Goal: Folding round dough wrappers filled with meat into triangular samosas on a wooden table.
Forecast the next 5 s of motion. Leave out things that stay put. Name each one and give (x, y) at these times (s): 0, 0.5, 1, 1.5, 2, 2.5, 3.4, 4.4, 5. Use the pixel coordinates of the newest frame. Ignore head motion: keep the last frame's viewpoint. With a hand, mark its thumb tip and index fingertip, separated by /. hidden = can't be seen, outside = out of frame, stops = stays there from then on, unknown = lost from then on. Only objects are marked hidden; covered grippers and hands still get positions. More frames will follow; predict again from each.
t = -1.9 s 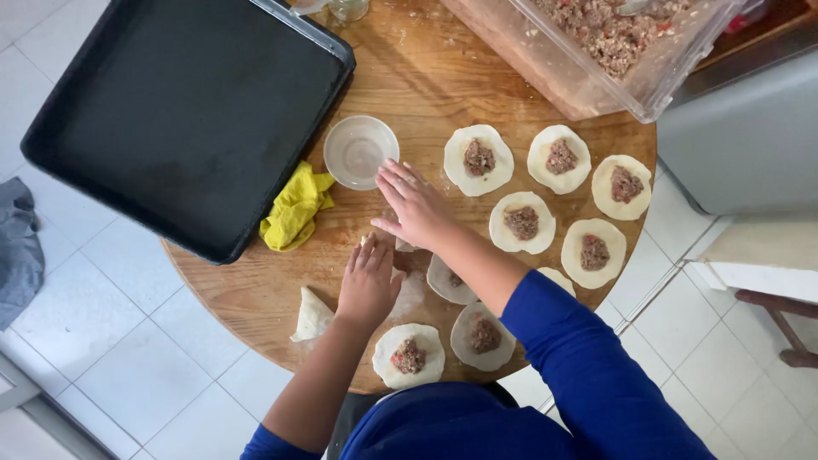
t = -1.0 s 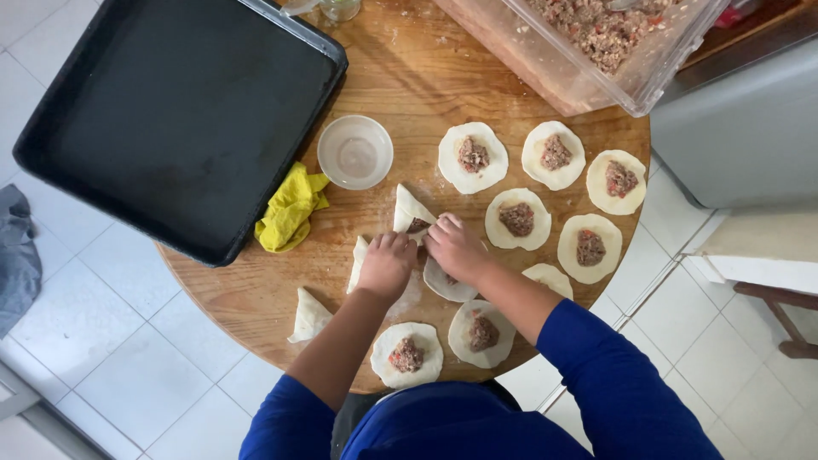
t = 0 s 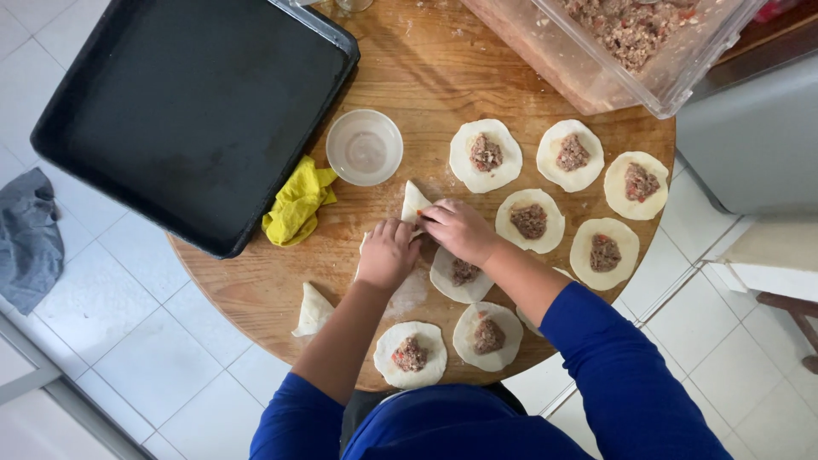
meat-filled dough wrapper: (415, 211) (414, 210) (413, 209) (413, 209) (420, 205) (424, 200) (428, 209) (427, 209) (403, 230)
left hand: (417, 243)/(409, 229) (407, 241)/(406, 238) (406, 237)/(405, 235) (409, 229)/(399, 227) (405, 212)/(404, 192) (427, 208)/(423, 201) (416, 194)/(418, 177) (432, 207)/(414, 177) (292, 302)/(308, 266)
right hand: (430, 230)/(418, 220) (432, 235)/(426, 221) (432, 234)/(421, 223) (422, 218)/(421, 211) (427, 209)/(431, 202) (439, 214)/(446, 209) (446, 232)/(441, 214) (444, 230)/(433, 207) (360, 194)/(364, 151)

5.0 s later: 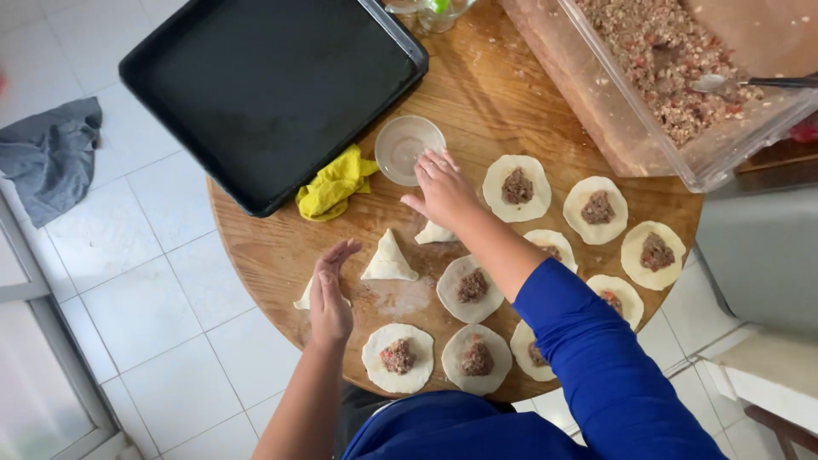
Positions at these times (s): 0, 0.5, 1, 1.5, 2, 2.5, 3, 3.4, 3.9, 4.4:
meat-filled dough wrapper: (397, 356) (397, 356) (397, 356) (397, 356) (409, 344) (407, 340) (400, 332) stops
left hand: (325, 270)/(345, 244) (340, 281)/(360, 262) (365, 316)/(375, 297) (378, 314)/(379, 303) (392, 311)/(386, 299) (392, 310)/(383, 306) (389, 305)/(382, 302) (395, 321)/(394, 314) (392, 331)/(409, 313) (397, 326)/(413, 309)
right hand: (402, 198)/(416, 162) (411, 251)/(405, 223) (413, 377)/(429, 338) (417, 400)/(435, 356) (421, 366)/(435, 325) (429, 316)/(437, 298) (427, 322)/(435, 311) (420, 311)/(428, 295) (419, 310)/(428, 298) (422, 312)/(425, 304)

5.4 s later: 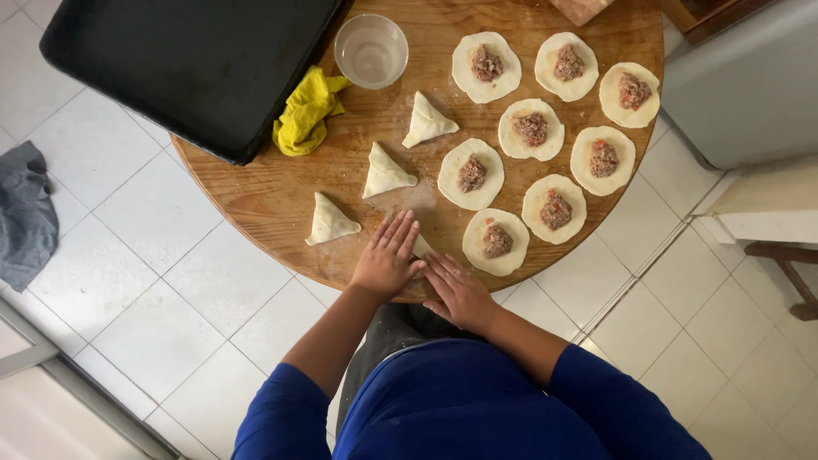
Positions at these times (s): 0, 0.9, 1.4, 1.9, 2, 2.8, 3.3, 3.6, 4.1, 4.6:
meat-filled dough wrapper: (418, 253) (402, 244) (402, 244) (402, 244) (402, 244) (402, 244) (409, 247) (409, 242) stops
left hand: (424, 264)/(415, 223) (379, 223)/(373, 201) (346, 235)/(337, 215) (370, 259)/(367, 249) (378, 268)/(375, 254) (396, 290)/(391, 263) (396, 284)/(397, 269) (404, 280)/(406, 267) (411, 277)/(409, 269) (409, 266)/(402, 258)
right hand: (425, 304)/(425, 265) (417, 172)/(421, 133) (377, 125)/(381, 89) (398, 268)/(388, 230) (402, 300)/(393, 260) (418, 298)/(424, 257) (424, 273)/(423, 263) (426, 273)/(423, 260) (426, 272)/(421, 265) (418, 258)/(409, 251)

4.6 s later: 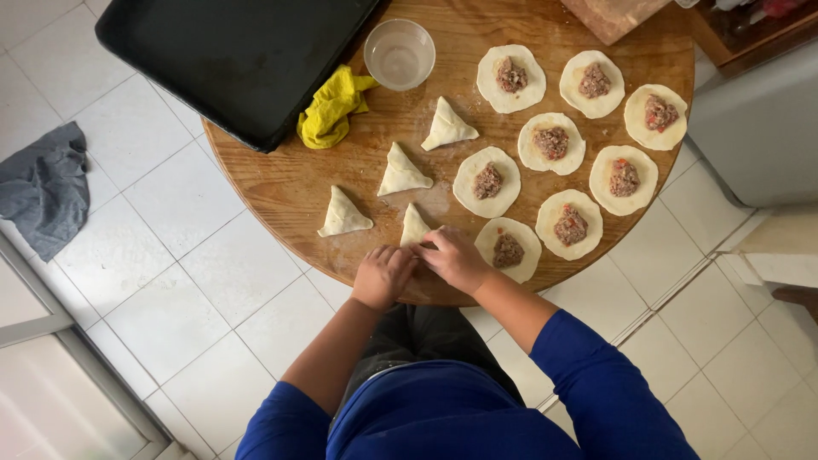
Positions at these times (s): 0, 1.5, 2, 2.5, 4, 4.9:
meat-filled dough wrapper: (415, 234) (422, 224) (436, 230) (419, 213) stops
left hand: (414, 263)/(408, 254) (424, 235)/(420, 213) (430, 229)/(419, 202) (476, 223)/(472, 181) (431, 212)/(413, 184) (453, 190)/(447, 176)
right hand: (423, 256)/(415, 248) (434, 236)/(440, 230) (439, 256)/(436, 232) (493, 212)/(491, 179) (400, 120)/(397, 85) (502, 212)/(499, 179)

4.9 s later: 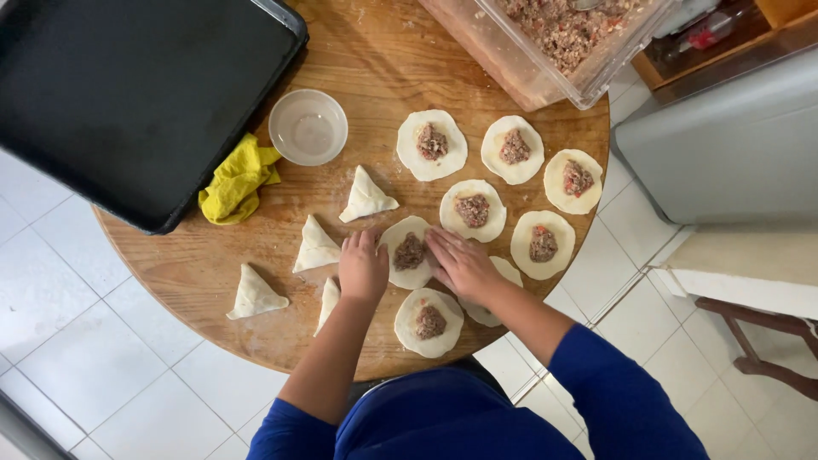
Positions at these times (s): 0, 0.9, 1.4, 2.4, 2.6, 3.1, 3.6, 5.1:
left hand: (384, 246)/(377, 231) (383, 245)/(378, 240) (391, 264)/(403, 245) (411, 272)/(417, 235) (403, 262)/(418, 232) (419, 272)/(395, 223) (318, 261)/(330, 241) (369, 296)/(378, 262)
right hand: (433, 269)/(430, 235) (424, 241)/(434, 235) (417, 240)/(424, 233) (413, 299)/(414, 269) (415, 301)/(416, 267) (423, 295)/(421, 270) (348, 206)/(351, 167) (388, 318)/(397, 270)

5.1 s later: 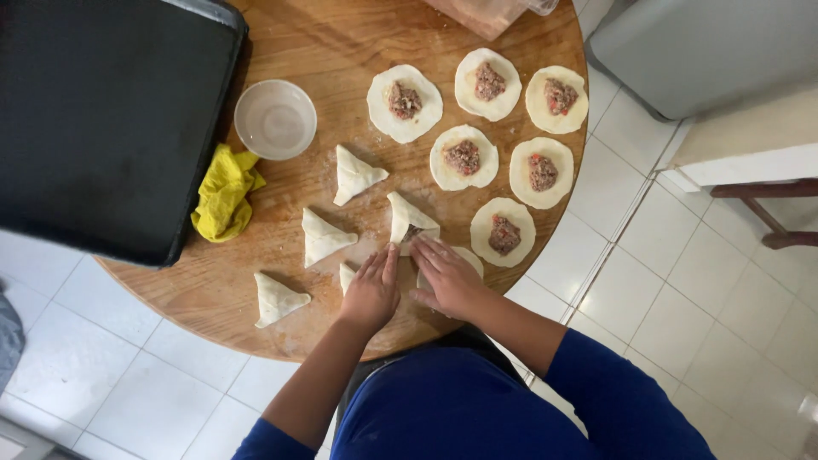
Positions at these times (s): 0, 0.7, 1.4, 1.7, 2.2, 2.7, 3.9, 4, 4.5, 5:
meat-filled dough wrapper: (410, 225) (410, 225) (412, 230) (408, 228) (409, 230) (409, 229) (427, 227) (427, 224) (428, 220) (408, 233)
left hand: (392, 282)/(392, 246) (394, 283)/(391, 252) (400, 271)/(400, 246) (413, 269)/(413, 258) (416, 266)/(411, 264) (412, 260)/(405, 253) (419, 222)/(411, 201) (418, 220)/(409, 196) (424, 217)/(410, 192) (384, 217)/(389, 198)
right hand: (415, 298)/(412, 249) (415, 307)/(412, 265) (424, 268)/(424, 251) (430, 262)/(428, 254) (432, 262)/(425, 252) (427, 249)/(414, 239) (427, 231)/(430, 224) (429, 225)/(436, 220) (440, 244)/(431, 220) (441, 235)/(430, 224)

